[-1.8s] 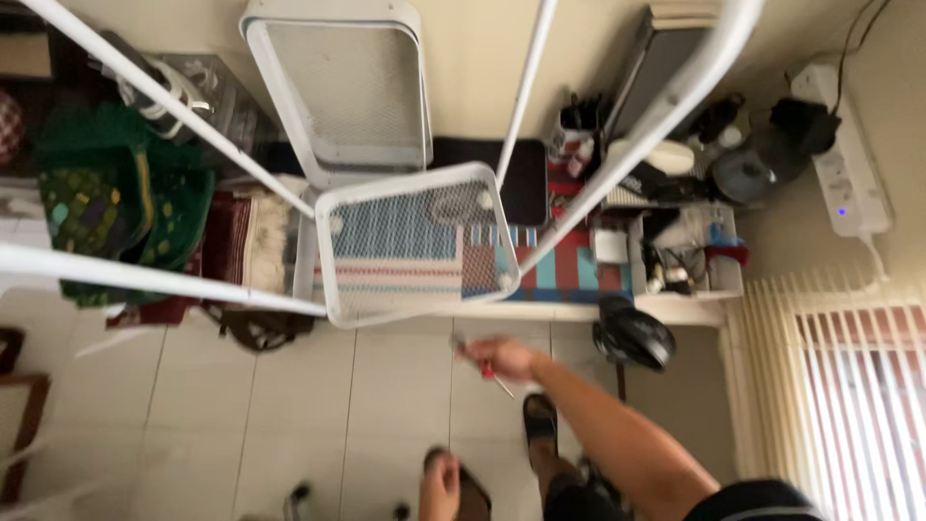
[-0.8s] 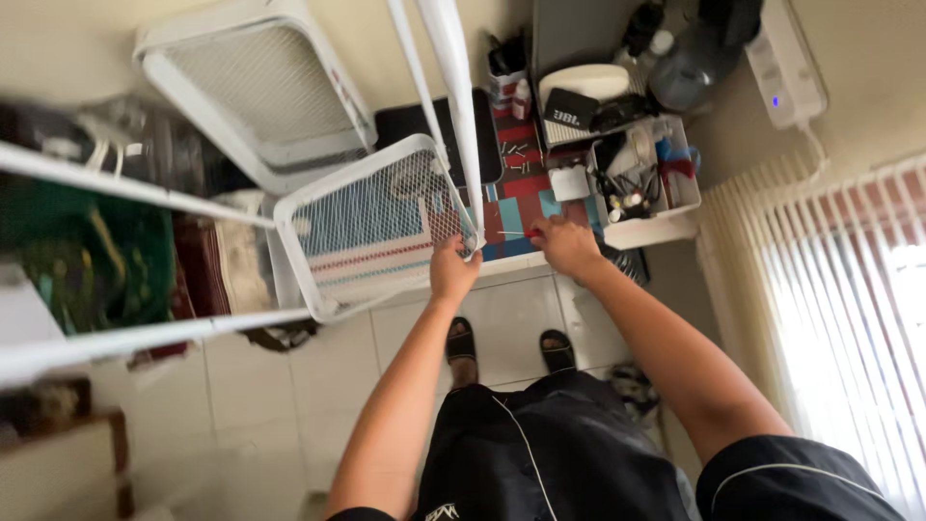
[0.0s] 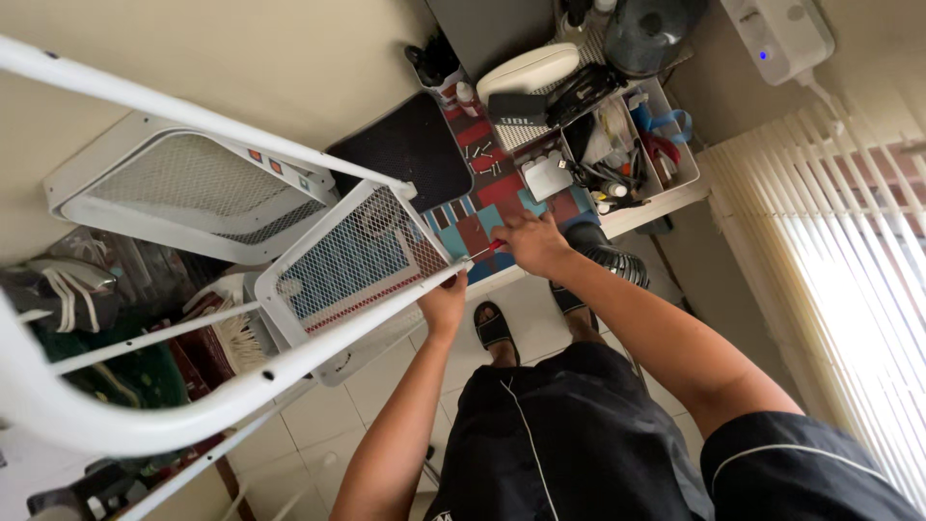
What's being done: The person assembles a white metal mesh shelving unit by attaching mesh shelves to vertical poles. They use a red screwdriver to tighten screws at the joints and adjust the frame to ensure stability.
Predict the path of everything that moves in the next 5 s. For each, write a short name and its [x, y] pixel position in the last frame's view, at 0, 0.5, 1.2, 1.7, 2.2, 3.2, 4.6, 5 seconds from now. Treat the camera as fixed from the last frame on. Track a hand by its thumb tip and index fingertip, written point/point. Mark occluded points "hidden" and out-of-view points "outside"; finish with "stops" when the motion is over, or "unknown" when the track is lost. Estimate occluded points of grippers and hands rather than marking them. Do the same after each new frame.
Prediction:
red screwdriver: [495, 246] [494, 245] [498, 244] [496, 242] [500, 239] [491, 237] [491, 245] [489, 225]
left hand: [463, 269]/[454, 265] [469, 268]/[462, 272] [455, 269]/[462, 275] [459, 270]/[458, 270] [460, 274]/[457, 274] [458, 272]/[455, 274] [454, 272]/[451, 277] [442, 261]/[442, 259]
right hand: [504, 250]/[498, 240] [503, 246]/[496, 240] [504, 249]/[501, 240] [505, 246]/[500, 238] [509, 237]/[508, 235] [494, 234]/[501, 229] [493, 240]/[503, 248] [485, 221]/[489, 219]

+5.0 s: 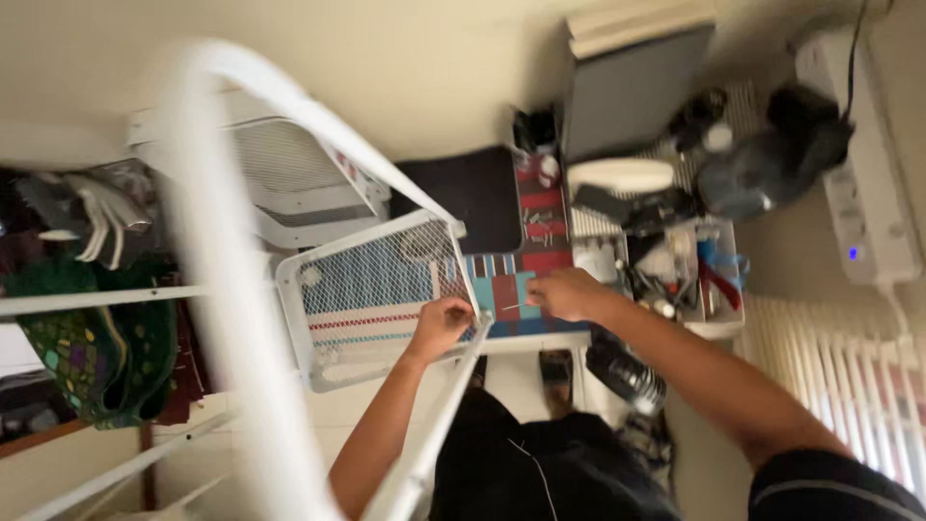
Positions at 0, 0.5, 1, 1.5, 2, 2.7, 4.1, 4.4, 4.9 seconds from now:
red screwdriver: [530, 302] [507, 221] hidden hidden hidden [501, 221] [505, 221] [503, 231] [504, 215]
white shelving frame with poles and mesh shelf: [376, 300] [401, 308] [395, 311] [396, 306] [396, 305] [394, 307] [402, 306] stops
left hand: [470, 316]/[471, 315] [465, 231]/[463, 224] [466, 232]/[467, 230] [465, 235]/[469, 233] [467, 234]/[469, 233] [457, 236]/[461, 236] [461, 247]/[463, 243] [461, 246]/[464, 238] [484, 243]/[469, 246]
right hand: [528, 299]/[531, 296] [510, 226]/[506, 216] [498, 232]/[493, 224] [498, 226]/[501, 223] [506, 228]/[502, 223] [505, 224]/[502, 219] [505, 226]/[513, 223] [500, 222]/[515, 241] [507, 225]/[508, 212]

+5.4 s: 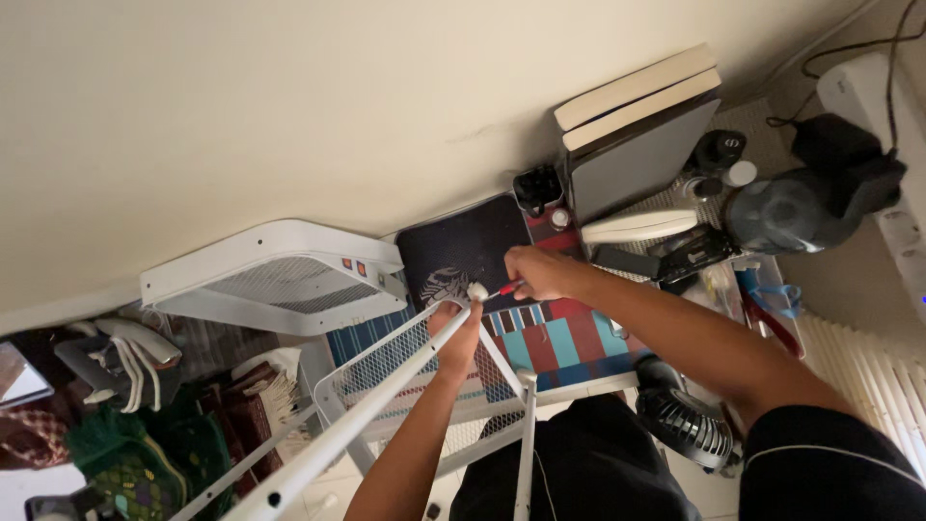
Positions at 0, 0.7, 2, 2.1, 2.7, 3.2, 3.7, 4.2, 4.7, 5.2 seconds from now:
red screwdriver: [508, 289] [503, 287] [504, 281] [507, 279] [506, 280] [551, 305] hidden hidden hidden [569, 368]
white shelving frame with poles and mesh shelf: [420, 394] [419, 395] [424, 392] [423, 390] [426, 390] [428, 379] [441, 376] [440, 375] [441, 373] [441, 392]
left hand: [478, 299]/[469, 310] [474, 304]/[470, 313] [457, 303]/[468, 307] [460, 306]/[467, 306] [466, 306]/[473, 306] [419, 360]/[411, 353] [359, 396]/[351, 396] [336, 389]/[333, 382] [342, 382]/[339, 373] [328, 325]/[330, 326]
right hand: [516, 299]/[516, 281] [508, 295]/[518, 283] [515, 297]/[510, 276] [516, 295]/[514, 278] [502, 280]/[518, 291] [550, 319]/[553, 306] [510, 356]/[510, 327] [531, 358]/[529, 353] [550, 338]/[552, 342] [573, 292]/[565, 269]

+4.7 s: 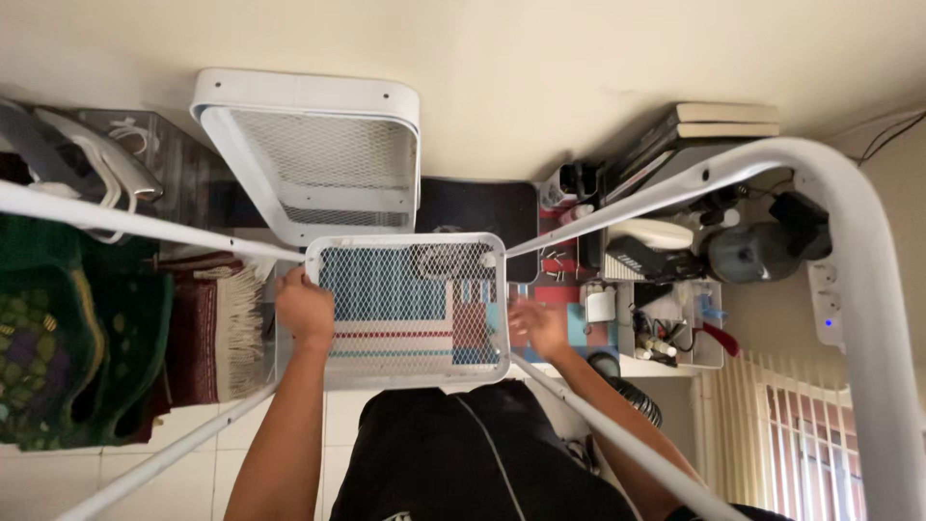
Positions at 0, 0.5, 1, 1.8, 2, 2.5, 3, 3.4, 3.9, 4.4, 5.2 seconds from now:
white mesh shelf tray: [318, 166] [318, 166] [355, 172] [326, 252] [386, 215] [170, 392] [224, 360] [232, 289] [241, 244] [203, 251] [283, 161]
white mesh shelf tray: [317, 145] [317, 145] [317, 145] [317, 145] [317, 145] [317, 145] [317, 145] [336, 140] [334, 124] outside [707, 35]
left hand: [307, 279]/[306, 269] [391, 191]/[383, 196] [366, 112]/[367, 131] [541, 251]/[535, 255] [620, 347]/[599, 350] [583, 426]/[562, 436] [417, 309]/[422, 296] [393, 265]/[394, 244] [367, 234]/[361, 212] [351, 206]/[348, 188] [381, 88]/[376, 88]
right hand: [522, 305]/[515, 312] [558, 271]/[557, 250] [564, 293]/[570, 284] [583, 338]/[587, 332] [607, 337]/[609, 333] [586, 466]/[583, 453] [354, 128]/[322, 104] [365, 124]/[335, 77] [371, 86]/[366, 69] outside outside

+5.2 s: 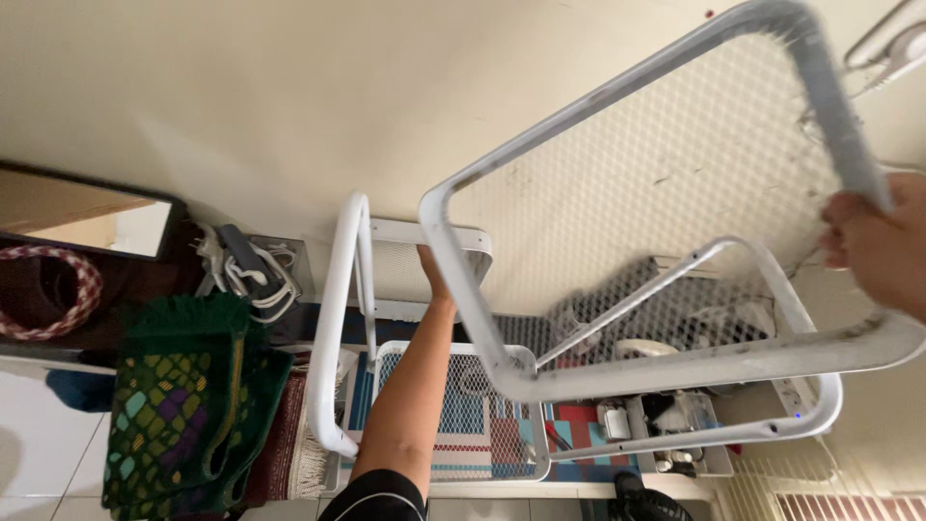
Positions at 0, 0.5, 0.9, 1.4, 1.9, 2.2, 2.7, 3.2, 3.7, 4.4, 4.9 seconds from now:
white mesh shelf tray: [412, 271] [425, 277] [425, 277] [425, 277] [425, 277] [425, 277] [425, 277] [422, 244] [404, 240] [375, 247] [387, 247]
white mesh shelf tray: [673, 217] [628, 279] [541, 326] [497, 371] [494, 381] [492, 373] [494, 361] [481, 374] [477, 370] [483, 376] [475, 377]
left hand: [452, 233]/[440, 233] [446, 282]/[453, 284] [425, 404]/[431, 397] [382, 430]/[370, 415] [398, 430]/[352, 397] [429, 439]/[398, 411] [415, 345]/[403, 337] [407, 212]/[391, 208] [397, 203]/[383, 217] [387, 194]/[374, 201] [504, 310]/[492, 338]
right hand: [837, 197]/[830, 221] [722, 238]/[741, 245] [639, 308]/[668, 287] [605, 359]/[626, 335] [599, 389]/[614, 369] [596, 387]/[607, 366] [596, 377]/[608, 355] [589, 392]/[606, 375] [592, 392]/[601, 376] [589, 395]/[599, 373] [585, 397]/[601, 380]

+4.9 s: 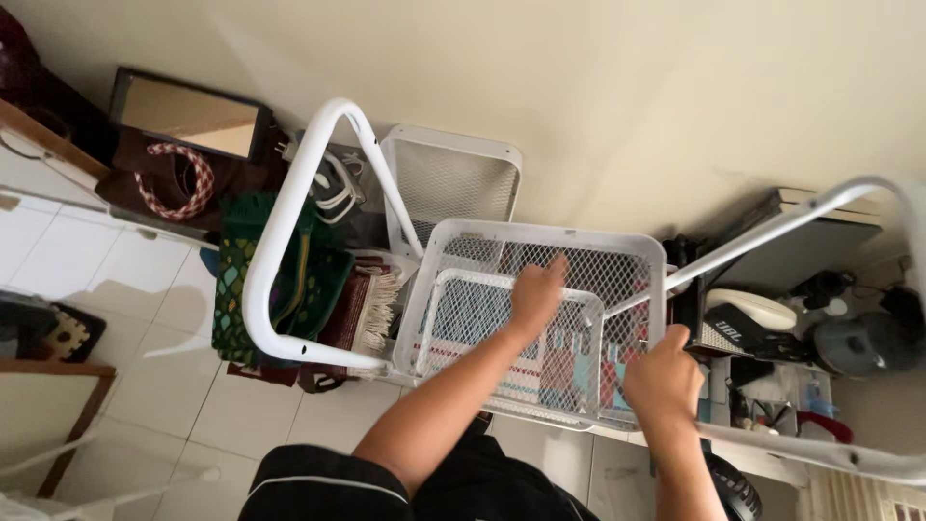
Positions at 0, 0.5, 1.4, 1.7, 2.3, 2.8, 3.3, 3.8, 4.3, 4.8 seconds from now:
white mesh shelf tray: [530, 321] [532, 317] [511, 339] stops
small metal screw: hidden hidden hidden hidden [645, 336] [646, 340] [670, 367] [653, 344] [653, 349] [660, 311]
left hand: [562, 254]/[549, 284] [601, 246]/[601, 242] [565, 279]/[573, 273] [589, 276]/[584, 273] [565, 351]/[560, 341] [623, 355]/[628, 339] [674, 360]/[676, 355] [660, 334]/[654, 334] [653, 325]/[643, 353] [662, 312]/[656, 308]
right hand: [645, 357]/[670, 342] [637, 366]/[662, 351] [582, 446]/[586, 429] [654, 484]/[655, 480] [635, 344]/[638, 332] [648, 350]/[647, 346] [667, 377]/[658, 377] [656, 350]/[648, 353] [661, 353]/[666, 346] [692, 324]/[695, 318]

